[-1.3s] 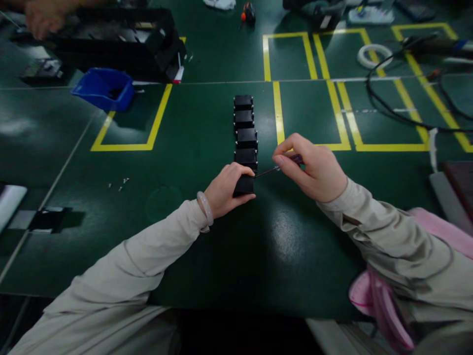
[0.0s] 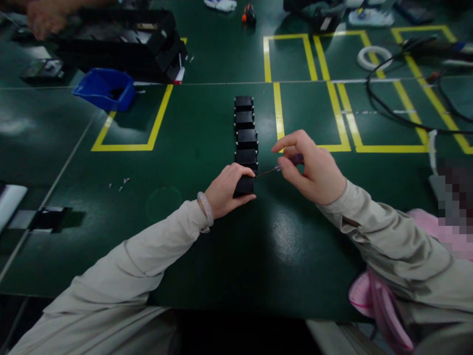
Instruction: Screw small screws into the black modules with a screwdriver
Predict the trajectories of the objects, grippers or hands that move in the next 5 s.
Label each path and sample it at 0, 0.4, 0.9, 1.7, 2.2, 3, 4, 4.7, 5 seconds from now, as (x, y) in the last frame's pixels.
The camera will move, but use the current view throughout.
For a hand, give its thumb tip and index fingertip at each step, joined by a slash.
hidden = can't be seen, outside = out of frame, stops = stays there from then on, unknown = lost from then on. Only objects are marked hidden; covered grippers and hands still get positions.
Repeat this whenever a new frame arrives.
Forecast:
right hand: (280, 162)/(273, 155) (280, 159)/(275, 154) (277, 161)/(277, 163) (278, 163)/(272, 159) (280, 157)/(277, 156) (280, 157)/(279, 158) (277, 161)/(279, 163) (280, 158)/(275, 155) (280, 159)/(276, 158)

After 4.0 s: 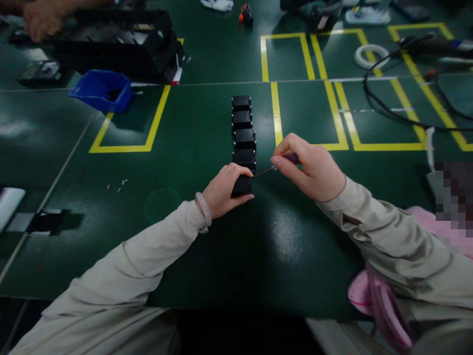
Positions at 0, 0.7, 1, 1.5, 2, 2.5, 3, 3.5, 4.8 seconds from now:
right hand: (274, 160)/(276, 163) (277, 157)/(272, 154) (277, 159)/(273, 157) (278, 158)/(272, 157) (277, 158)/(273, 155) (275, 159)/(274, 161) (278, 159)/(273, 157) stops

